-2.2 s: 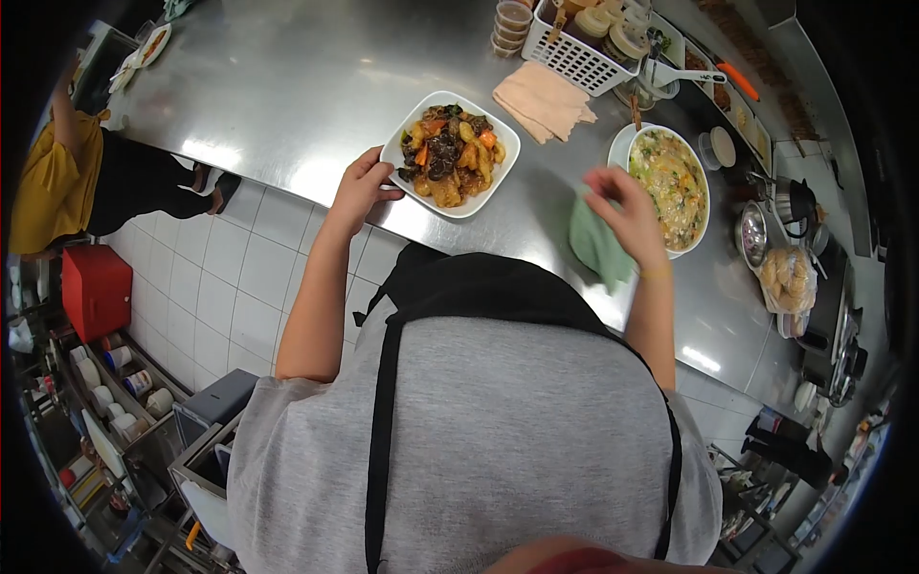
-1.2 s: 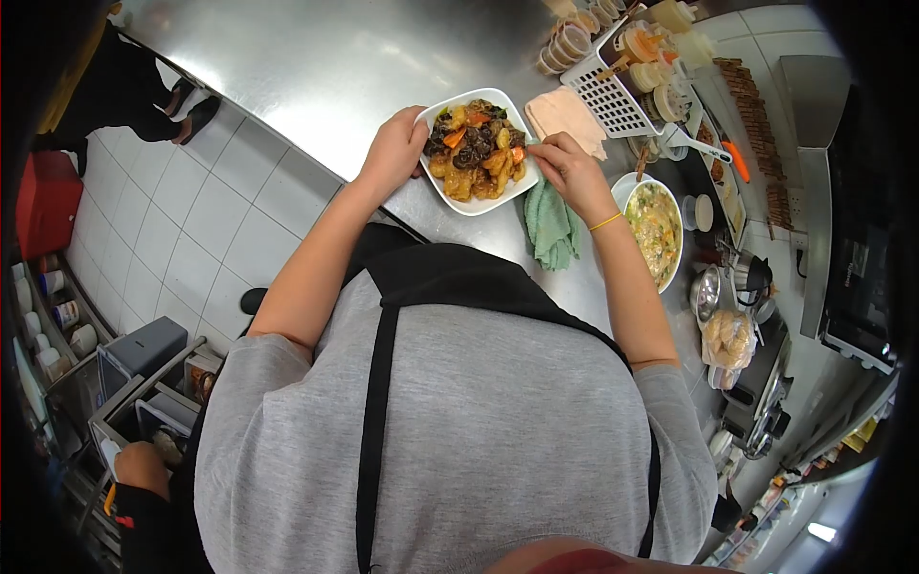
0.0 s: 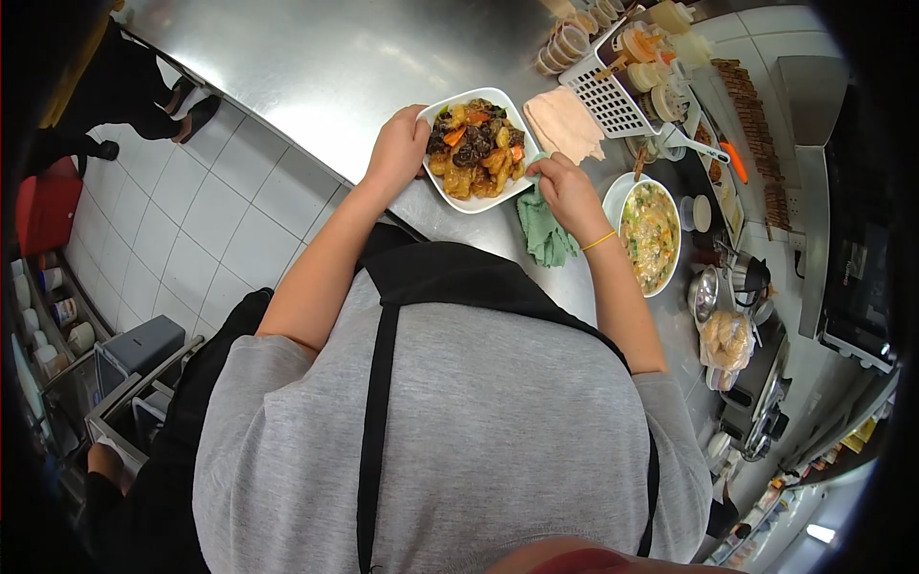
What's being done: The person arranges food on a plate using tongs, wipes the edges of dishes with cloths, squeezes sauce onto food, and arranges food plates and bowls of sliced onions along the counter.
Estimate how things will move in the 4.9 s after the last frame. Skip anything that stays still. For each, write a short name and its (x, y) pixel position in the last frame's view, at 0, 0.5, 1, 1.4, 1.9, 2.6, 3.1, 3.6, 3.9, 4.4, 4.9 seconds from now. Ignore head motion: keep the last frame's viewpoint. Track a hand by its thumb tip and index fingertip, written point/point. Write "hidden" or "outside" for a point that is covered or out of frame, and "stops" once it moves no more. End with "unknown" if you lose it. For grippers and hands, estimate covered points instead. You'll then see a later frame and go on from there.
square white bowl of stir-fry: (477, 149) (476, 149) (477, 149) (477, 149) (477, 149) (479, 149) (464, 166) stops
green cloth: (544, 225) (538, 233) (538, 234) (537, 232) (532, 234) (540, 222) (536, 150) (505, 109) (526, 130) (519, 133) (528, 145)
left hand: (423, 119)/(430, 112) (424, 122)/(430, 118) (425, 121)/(430, 113) (425, 123)/(432, 118) (426, 124)/(432, 116) (427, 121)/(434, 115) (461, 107)/(467, 108) stops
right hand: (544, 179)/(535, 175) (525, 189)/(516, 188) (530, 189)/(517, 186) (532, 192)/(516, 192) (525, 199)/(508, 198) (546, 242)/(554, 231) (520, 115)/(523, 109) (504, 120)/(505, 115) (539, 110)/(537, 102) (499, 120)/(499, 113) (496, 121)/(499, 106)

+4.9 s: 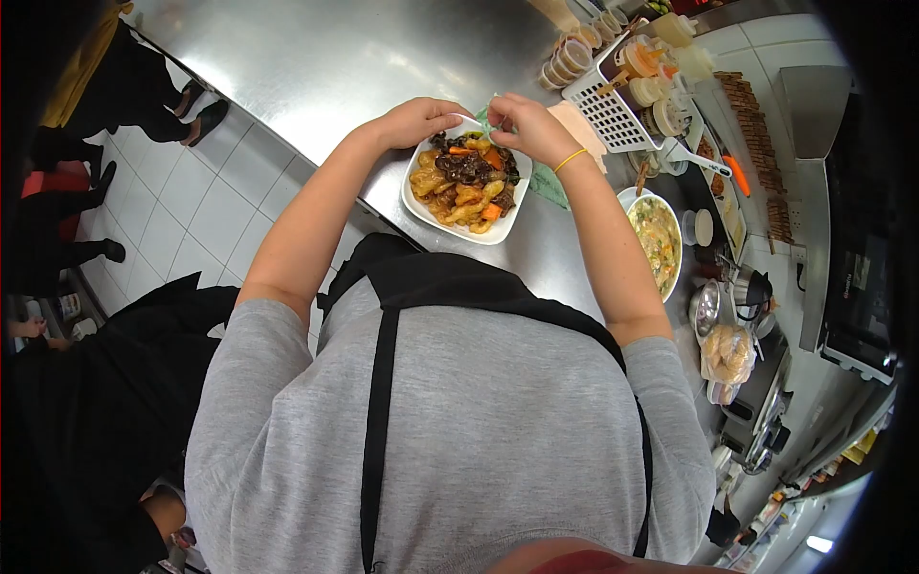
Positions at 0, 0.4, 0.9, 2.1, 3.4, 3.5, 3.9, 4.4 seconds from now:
square white bowl of stir-fry: (467, 181) (469, 179) (467, 178) outside stops
green cloth: (528, 161) (532, 159) (531, 156) (656, 342) stops
white soup bowl on a plate: (653, 247) (653, 247) (653, 247) (653, 247) (573, 251) (555, 239) (479, 176) (441, 125)
left hand: (464, 121)/(472, 119) (460, 121)/(467, 121) (458, 119)/(466, 121) (453, 42)/(441, 39) (510, 252)/(504, 250) (490, 239)/(481, 240) (396, 161)/(391, 165) outside
right hand: (496, 136)/(499, 121) (521, 142)/(516, 131) (516, 147)/(517, 137) (669, 355)/(683, 352) (611, 296)/(614, 287) (597, 286)/(601, 278) (531, 238)/(540, 230) (469, 200)/(483, 198)

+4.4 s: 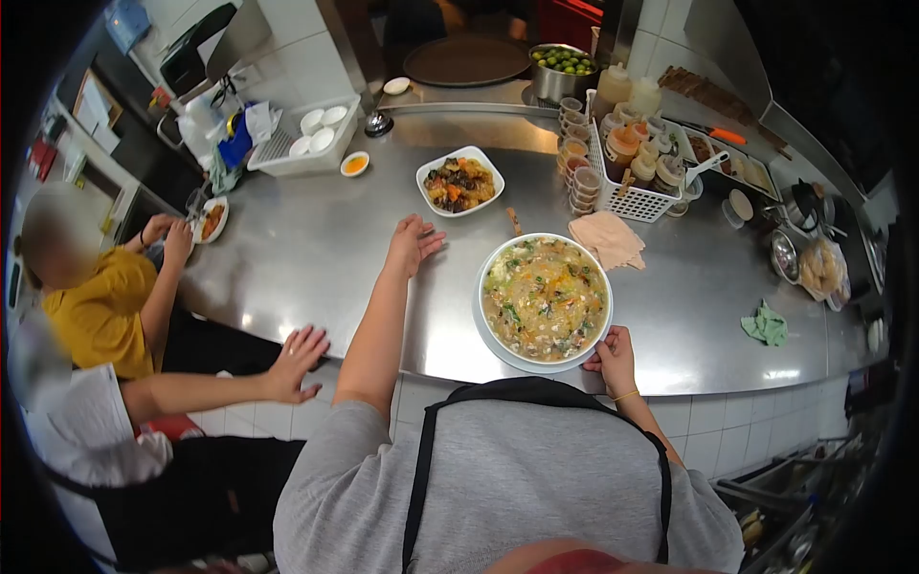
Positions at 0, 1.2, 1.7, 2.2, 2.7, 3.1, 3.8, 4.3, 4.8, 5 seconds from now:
square white bowl of stir-fry: (459, 182) (416, 152) (412, 138) stops
green cloth: (765, 324) (765, 324) (765, 324) (765, 324) (727, 306) (603, 297) (597, 290) (602, 298) (604, 309) (619, 322)
white soup bowl on a plate: (544, 300) (494, 181) (493, 146) stops
peach cloth: (609, 240) (609, 240) (609, 240) (609, 240) (609, 240) (603, 241) (699, 209) (775, 371) (700, 371) (767, 365)
left hand: (422, 219)/(417, 218) (417, 172)/(395, 165) (424, 159)/(401, 159) (446, 248)/(436, 231) (571, 279)/(553, 253) (606, 336)/(613, 314) (602, 325)/(609, 311) (602, 328)/(608, 313) (595, 319)/(598, 309) (605, 297)/(603, 290)
right hand: (596, 340)/(603, 331) (529, 223)/(540, 218) (525, 187)/(536, 181) (731, 291)/(737, 292) (735, 309)/(731, 303) (609, 255)/(603, 242) (701, 207)/(703, 194) (777, 374)/(785, 366) (723, 385)/(714, 377) (778, 375)/(780, 368)

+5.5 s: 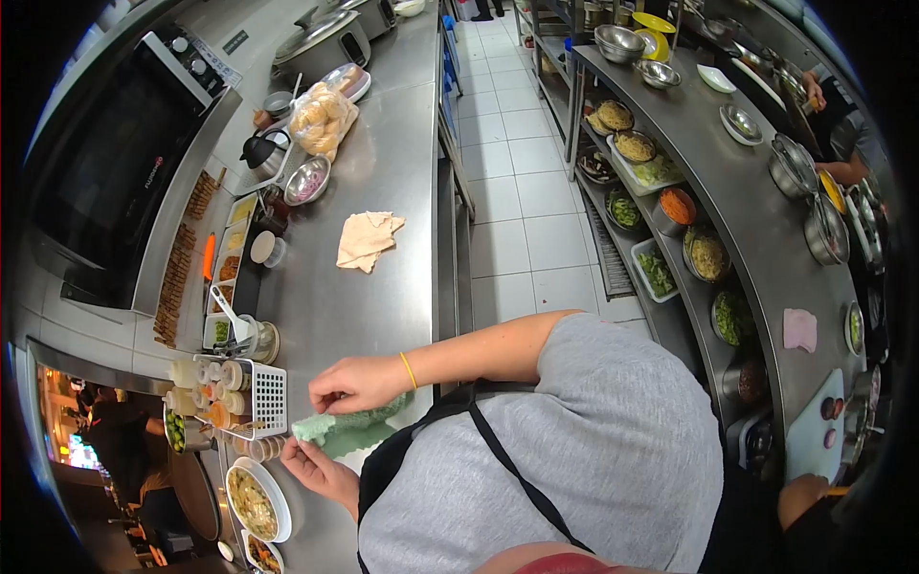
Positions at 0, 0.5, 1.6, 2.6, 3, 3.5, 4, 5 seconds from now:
green cloth: (349, 426) (338, 453) (325, 425) (329, 389) (369, 392) (329, 390) (335, 397) (285, 374)
left hand: (302, 443)/(300, 437) (276, 469)/(285, 466) (263, 469)/(265, 475) (305, 426)/(295, 425) (346, 437)/(334, 434) (296, 436)/(297, 440) (309, 410)/(292, 410) (291, 396)/(283, 386)
right hand: (335, 417)/(320, 409) (348, 455)/(318, 433) (315, 396)/(311, 382) (297, 335)/(297, 324) (350, 352)/(339, 350) (312, 346)/(320, 341) (309, 384)/(303, 380) (378, 366)/(374, 362)

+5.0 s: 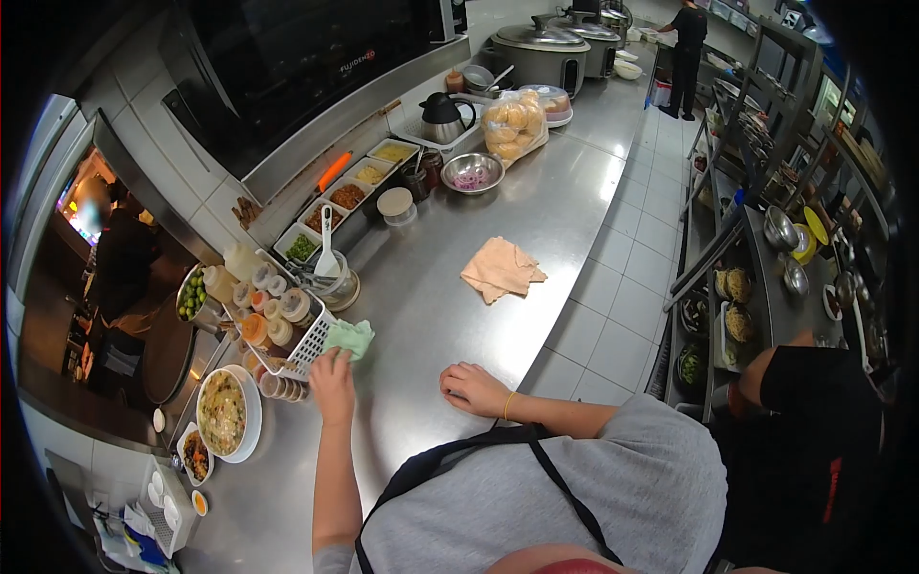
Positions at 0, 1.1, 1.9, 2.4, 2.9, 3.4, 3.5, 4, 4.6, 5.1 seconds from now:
peach cloth: (501, 268) (501, 268) (501, 268) (501, 268) (501, 268) (509, 265) (510, 270) (374, 426) stops
steel bowl of sliced onions: (472, 174) (472, 174) (472, 174) (472, 174) (472, 174) (472, 174) (472, 174) (470, 173) (466, 252) (489, 314)
left hand: (347, 367)/(346, 354) (362, 418)/(354, 406) (377, 412)/(375, 404) (460, 330)/(457, 320) (476, 298)/(475, 291) (492, 282)/(494, 272) (493, 290)/(494, 280) (352, 452)/(352, 441) (348, 456)/(345, 447) (350, 457)/(347, 448)
right hand: (452, 397)/(451, 392) (475, 388)/(476, 385) (485, 366)/(495, 366) (503, 373)/(511, 367) (648, 338)/(654, 345) (593, 385)/(596, 387) (586, 353)/(587, 356) (490, 173)/(508, 177) (492, 232)/(495, 220) (514, 296)/(515, 281)

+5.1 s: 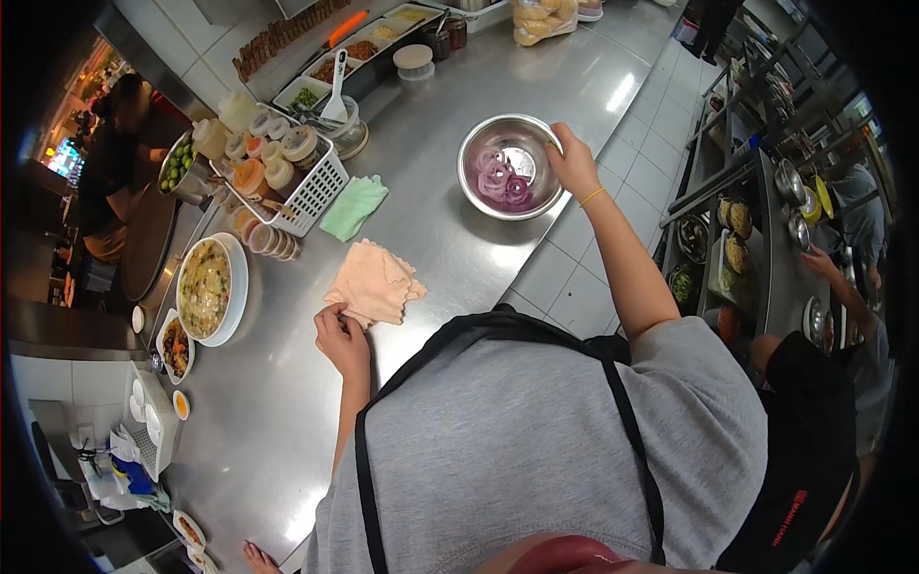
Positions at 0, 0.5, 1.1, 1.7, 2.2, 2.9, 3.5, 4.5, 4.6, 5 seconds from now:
peach cloth: (375, 284) (374, 286) (372, 280) (371, 279) (372, 277) (366, 286) (356, 257) (360, 256) hidden hidden
steel bowl of sliced onions: (513, 166) (511, 197) (606, 222) (643, 223) (636, 218) (609, 198) (630, 212) (632, 214) (631, 221) (625, 226)
left hand: (349, 319)/(346, 308) (346, 319)/(344, 304) (405, 276)/(405, 265) (437, 259)/(438, 247) (444, 256)/(447, 248) (381, 289)/(364, 270) (367, 257)/(347, 237) (368, 258)/(351, 240) unknown
right hand: (549, 144)/(550, 131) (553, 171)/(556, 157) (653, 223)/(658, 213) (683, 228)/(689, 223) (671, 218)/(676, 212) (639, 190)/(639, 189) (664, 213)/(670, 206) (669, 218)/(674, 210) (672, 217)/(677, 208) (667, 219)/(670, 211)

